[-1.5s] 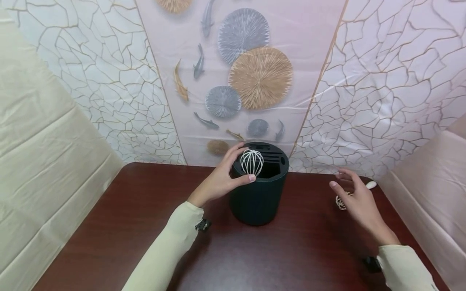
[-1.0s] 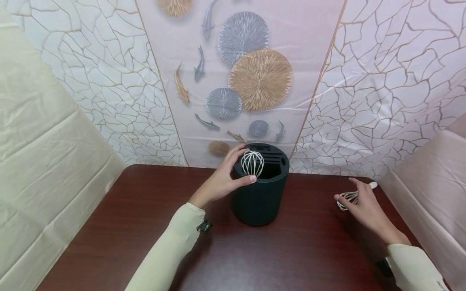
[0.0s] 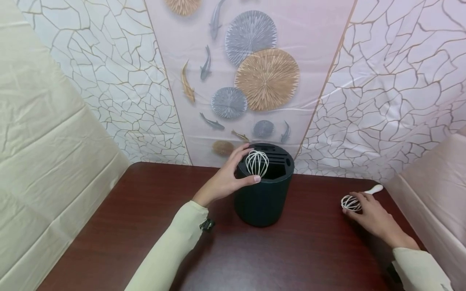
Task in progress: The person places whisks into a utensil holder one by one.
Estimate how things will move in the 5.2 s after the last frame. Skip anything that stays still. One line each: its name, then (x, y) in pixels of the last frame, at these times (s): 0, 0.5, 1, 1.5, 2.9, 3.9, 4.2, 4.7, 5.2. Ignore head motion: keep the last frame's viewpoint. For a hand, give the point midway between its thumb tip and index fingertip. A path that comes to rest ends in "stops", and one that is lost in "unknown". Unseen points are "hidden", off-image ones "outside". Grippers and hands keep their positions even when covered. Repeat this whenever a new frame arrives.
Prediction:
white whisk: (358, 200) (355, 201) (344, 202) (342, 207) (343, 210) (325, 213) (324, 213) (323, 213) (324, 209)
right hand: (350, 199) (346, 200) (332, 200) (325, 199) (347, 210) (329, 214) (328, 212) (325, 211) (325, 206)

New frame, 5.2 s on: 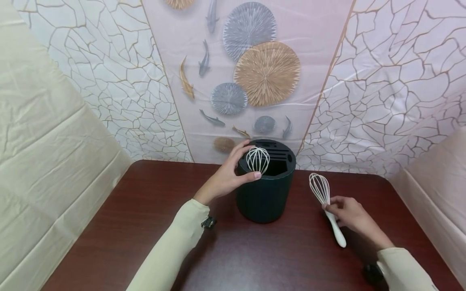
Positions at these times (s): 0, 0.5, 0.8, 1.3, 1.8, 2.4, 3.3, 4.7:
white whisk: (326, 206) (329, 194) (330, 187) (329, 179) (329, 174) (328, 167) (313, 146) (302, 130)
right hand: (328, 203) (330, 193) (330, 187) (330, 179) (330, 175) (327, 166) (312, 148) (302, 128)

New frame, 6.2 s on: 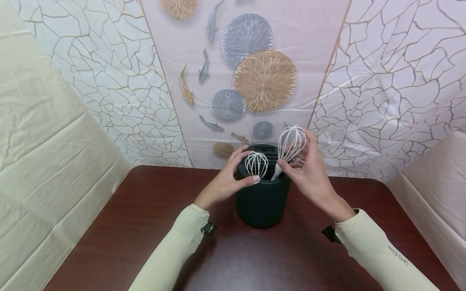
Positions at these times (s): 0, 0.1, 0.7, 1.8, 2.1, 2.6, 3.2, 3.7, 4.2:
white whisk: (284, 158) (283, 159) (282, 162) (276, 169) (276, 169) (277, 169) (274, 170) stops
right hand: (292, 145) (290, 146) (288, 149) (279, 163) (279, 163) (282, 164) (279, 166) (279, 165) (289, 169)

